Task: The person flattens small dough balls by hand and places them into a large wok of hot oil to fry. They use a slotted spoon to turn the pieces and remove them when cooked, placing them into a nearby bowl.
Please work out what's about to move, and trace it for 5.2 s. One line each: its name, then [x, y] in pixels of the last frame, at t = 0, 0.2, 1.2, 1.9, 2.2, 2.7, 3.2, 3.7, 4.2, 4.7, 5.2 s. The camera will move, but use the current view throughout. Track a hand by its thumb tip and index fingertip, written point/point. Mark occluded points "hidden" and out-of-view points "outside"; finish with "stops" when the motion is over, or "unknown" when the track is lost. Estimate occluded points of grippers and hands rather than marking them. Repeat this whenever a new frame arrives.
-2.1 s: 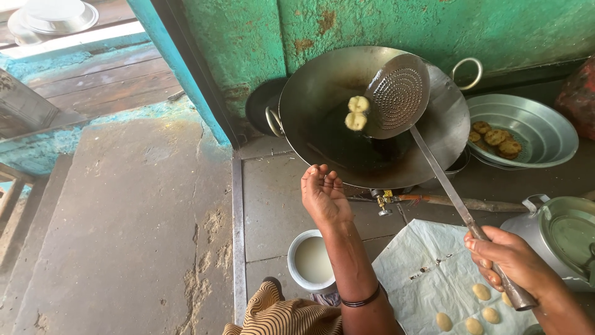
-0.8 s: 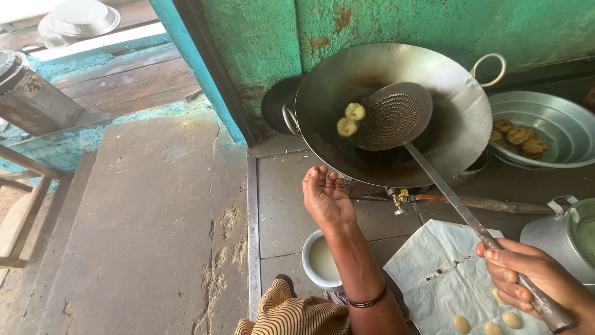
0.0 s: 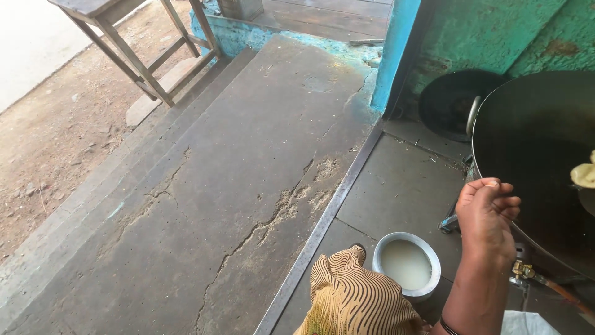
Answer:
long-handled metal slotted spoon: [588, 199] outside outside outside outside outside [583, 204] [568, 206] [569, 206] stops
pair of fried dough pieces: [585, 172] [593, 169] [554, 169] [577, 160] [577, 160] [574, 160] [544, 138] [539, 139] [551, 139] [550, 141] [540, 139]
left hand: [493, 183]/[492, 181] [498, 184]/[495, 183] [476, 184]/[476, 183] [475, 184]/[476, 182] [474, 183]/[475, 181] [468, 181]/[470, 180] [466, 180]/[468, 178] [470, 182]/[471, 181] [465, 181]/[470, 182] [467, 181]/[471, 182] [472, 185]/[474, 185]
right hand: [479, 238]/[483, 237] [557, 313]/[566, 310] outside outside outside outside outside outside outside outside outside

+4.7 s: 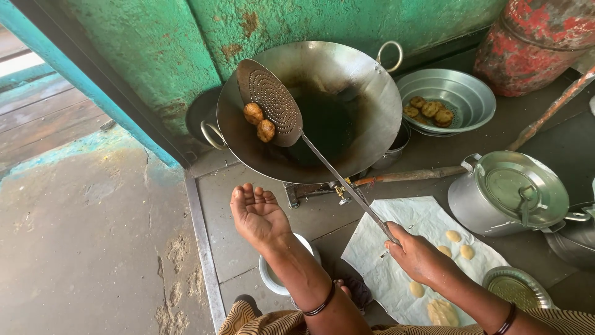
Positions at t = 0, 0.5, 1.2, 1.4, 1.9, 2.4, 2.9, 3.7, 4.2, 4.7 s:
long-handled metal slotted spoon: [310, 144] [314, 141] [312, 139] [314, 139] [423, 78] [497, 114] [503, 113] [475, 129] [480, 131] [482, 131]
pair of fried dough pieces: [259, 122] [249, 126] [245, 126] [246, 126] outside [464, 69] [463, 95] stops
left hand: [235, 192]/[239, 189] [243, 189]/[246, 187] [242, 188]/[245, 186] [242, 190]/[245, 187] [236, 193]/[241, 190] [266, 180]/[269, 178] [266, 181]/[269, 178] [247, 190]/[251, 188] [256, 184]/[260, 182] [258, 183]/[261, 181]
right hand: [388, 245]/[391, 235] [393, 245]/[395, 233] [394, 244]/[397, 231] [393, 242]/[393, 232] [487, 197]/[470, 187] [511, 204]/[510, 204] [508, 194]/[507, 195] [497, 192]/[498, 177] [484, 188]/[482, 185] [479, 187]/[480, 186]

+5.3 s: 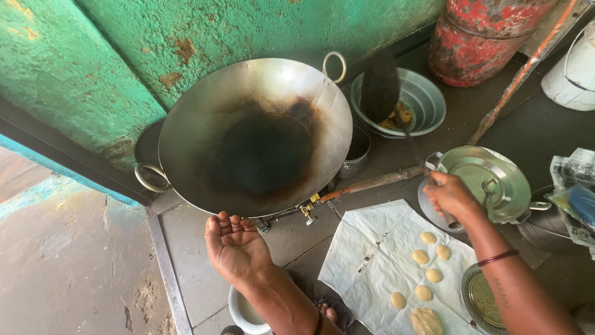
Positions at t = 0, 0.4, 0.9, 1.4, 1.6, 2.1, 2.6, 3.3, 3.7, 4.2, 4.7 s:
long-handled metal slotted spoon: [407, 135] [407, 122] [402, 127] [419, 116] [419, 118] [423, 137] [440, 157] [440, 157] [393, 153] [397, 143] [419, 123]
left hand: [210, 223]/[213, 219] [208, 223]/[212, 219] [207, 223]/[211, 220] [204, 225]/[208, 222] [204, 224]/[208, 221] [206, 224]/[211, 221] [238, 216]/[241, 209] [250, 210]/[252, 204] [239, 212]/[242, 207] [233, 214]/[237, 210] [231, 216]/[234, 212]
right hand: [426, 189]/[424, 180] [429, 188]/[430, 173] [421, 191]/[422, 179] [456, 185]/[454, 165] [458, 188]/[455, 169] [452, 200]/[457, 176] [425, 244]/[433, 240] [393, 267]/[403, 249] [405, 240]/[410, 240] [406, 216]/[411, 207] [466, 185]/[469, 176]

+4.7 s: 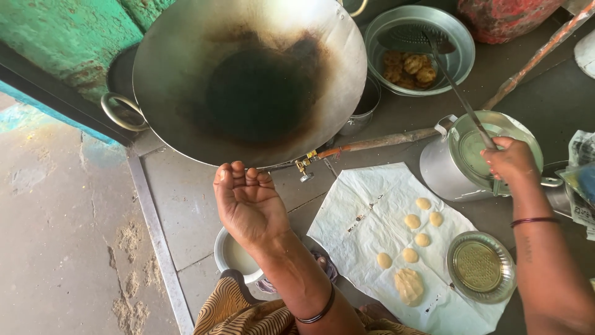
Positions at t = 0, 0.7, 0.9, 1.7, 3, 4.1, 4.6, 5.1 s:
long-handled metal slotted spoon: [448, 79] [466, 109] [447, 106] stops
small pale dough piece: [412, 221] [412, 221] [412, 221] [412, 221] [350, 203] stops
left hand: [221, 175]/[225, 170] [227, 169]/[231, 163] [228, 168]/[232, 161] [242, 163]/[246, 157] [214, 166]/[216, 160] [212, 167]/[213, 161] [210, 168]/[213, 161] [207, 169]/[210, 162]
right hand: [482, 155]/[486, 146] [511, 163]/[528, 145] [461, 173]/[458, 169] [393, 225]/[400, 211] [341, 222]/[350, 193] [339, 224]/[349, 199] [334, 224]/[347, 193] [343, 222]/[359, 190]

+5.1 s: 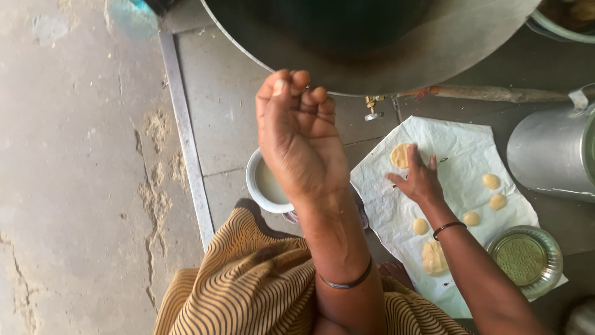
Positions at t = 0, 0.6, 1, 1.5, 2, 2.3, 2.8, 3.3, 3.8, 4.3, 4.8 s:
small pale dough piece: [420, 226] [420, 226] [420, 226] [424, 210] [427, 198] [454, 163] [451, 160] [454, 165] [452, 164] [457, 167] [458, 164]
left hand: [274, 86]/[279, 76] [283, 90]/[285, 79] [287, 86]/[290, 73] [311, 84]/[319, 71] [334, 85]/[337, 76] [318, 77]/[321, 70] [327, 69]/[330, 61] [328, 72]/[331, 64] [330, 70]/[332, 64] [332, 72]/[334, 64] [341, 72]/[343, 65]
right hand: [387, 173]/[417, 141] [387, 179]/[404, 156] [424, 174]/[465, 157] [403, 198]/[410, 183] [418, 203]/[428, 189] [460, 170]/[492, 149] [425, 178]/[462, 153] [425, 180]/[452, 160] [430, 171]/[464, 150] [440, 177]/[479, 156] [428, 189]/[457, 163]

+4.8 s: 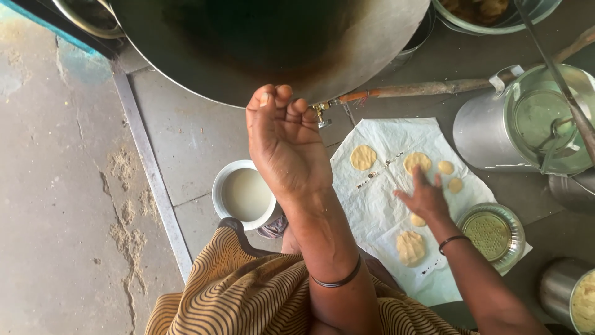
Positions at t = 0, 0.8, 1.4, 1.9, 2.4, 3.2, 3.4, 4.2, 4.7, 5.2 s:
small pale dough piece: [363, 157] [363, 157] [363, 157] [363, 157] [363, 157] [364, 162] [360, 164] [404, 121] outside hidden
small pale dough piece: [417, 163] [415, 165] [419, 171] [363, 22] [259, 25] stops
left hand: [263, 97]/[265, 90] [317, 75]/[322, 60] [305, 84]/[309, 75] [217, 112]/[221, 100] [272, 101]/[230, 65] [309, 83]/[285, 54] [286, 84]/[273, 63] outside outside outside
right hand: [395, 190]/[418, 162] [425, 159]/[425, 157] [413, 161]/[417, 157] outside outside [370, 154]/[370, 151] [367, 154]/[367, 152] [415, 87]/[405, 100] outside outside

